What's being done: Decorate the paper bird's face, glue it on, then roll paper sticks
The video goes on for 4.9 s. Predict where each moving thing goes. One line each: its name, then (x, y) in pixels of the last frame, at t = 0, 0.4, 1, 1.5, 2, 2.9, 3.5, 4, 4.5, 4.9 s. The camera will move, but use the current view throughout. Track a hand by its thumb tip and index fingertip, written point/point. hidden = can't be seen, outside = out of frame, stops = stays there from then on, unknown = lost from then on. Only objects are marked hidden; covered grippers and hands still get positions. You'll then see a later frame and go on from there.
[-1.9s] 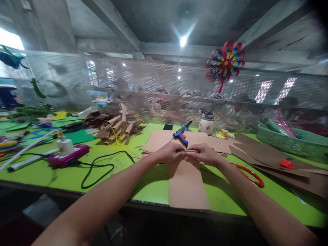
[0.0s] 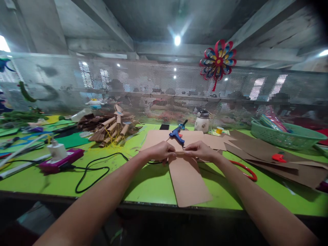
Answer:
tan paper sheet with a rolled end: (187, 178) (186, 176) (185, 179) (183, 180) (181, 178) (182, 179) (180, 175) (181, 179) stops
left hand: (178, 156)/(174, 159) (178, 152)/(172, 158) (180, 152)/(173, 157) (179, 153)/(173, 159) (180, 150)/(177, 154) (180, 144)/(182, 150) (180, 148)/(176, 148) (179, 154)/(178, 156) (179, 151)/(178, 153) (181, 153)/(177, 154)
right hand: (186, 153)/(184, 154) (187, 152)/(189, 156) (185, 152)/(189, 158) (185, 153)/(188, 158) (191, 138)/(185, 148) (189, 150)/(188, 155) (185, 151)/(182, 150) (183, 153)/(183, 155) stops

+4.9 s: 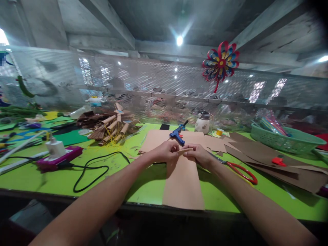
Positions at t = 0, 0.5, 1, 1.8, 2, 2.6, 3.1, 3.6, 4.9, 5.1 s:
left hand: (182, 154)/(178, 154) (180, 150)/(183, 155) (184, 153)/(184, 158) (183, 154)/(177, 160) stops
right hand: (184, 155)/(181, 152) (183, 156)/(179, 153) (183, 155)/(180, 154) (187, 152)/(185, 154) (187, 151)/(187, 155) (187, 152)/(188, 157) (187, 151)/(193, 159) stops

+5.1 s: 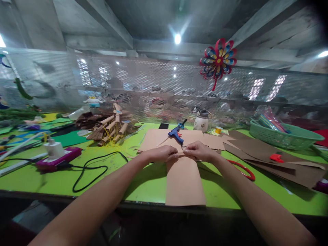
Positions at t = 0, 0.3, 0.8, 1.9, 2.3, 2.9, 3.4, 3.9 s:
tan paper sheet with a rolled end: (184, 179) (184, 179) (182, 178) (186, 173) (184, 175) (184, 177) (181, 179) (176, 177)

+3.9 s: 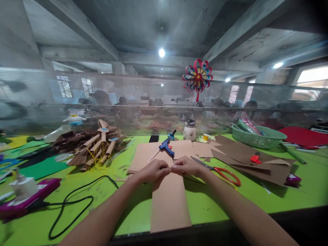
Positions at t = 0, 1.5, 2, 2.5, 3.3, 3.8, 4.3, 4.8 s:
tan paper sheet with a rolled end: (170, 197) (161, 190) (161, 180) (169, 203) (174, 190) (174, 188) (179, 187) (177, 191)
right hand: (173, 169)/(180, 174) (180, 173)/(173, 166) (179, 173)/(173, 171) (178, 171)/(179, 177) (175, 168)/(174, 166) (177, 167)/(173, 161) (177, 167)/(174, 161) (174, 169)/(170, 164)

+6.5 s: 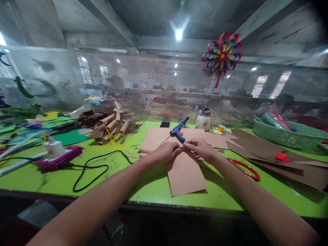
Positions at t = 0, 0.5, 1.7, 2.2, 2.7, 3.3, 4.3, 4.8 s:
tan paper sheet with a rolled end: (185, 172) (186, 171) (190, 174) (191, 173) (190, 171) (183, 171) (185, 170) (178, 170)

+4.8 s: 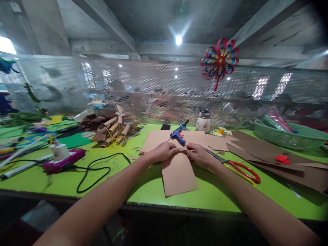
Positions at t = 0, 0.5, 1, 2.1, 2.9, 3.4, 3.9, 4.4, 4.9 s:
tan paper sheet with a rolled end: (178, 172) (180, 173) (183, 172) (186, 168) (188, 174) (190, 176) (194, 171) (187, 172) (182, 167)
left hand: (180, 150)/(176, 156) (180, 150)/(173, 156) (181, 150)/(174, 156) (182, 149)/(185, 148) (183, 152)/(184, 153) (185, 153)/(185, 157) (183, 152)/(177, 159) (181, 150)/(177, 156) (177, 141)/(179, 147)
right hand: (184, 151)/(183, 154) (186, 153)/(182, 153) (186, 149)/(187, 147) (186, 145)/(186, 147) (184, 148)/(187, 149) (185, 151)/(184, 149) (189, 147)/(190, 147) (189, 150)/(190, 151) (189, 146)/(190, 149)

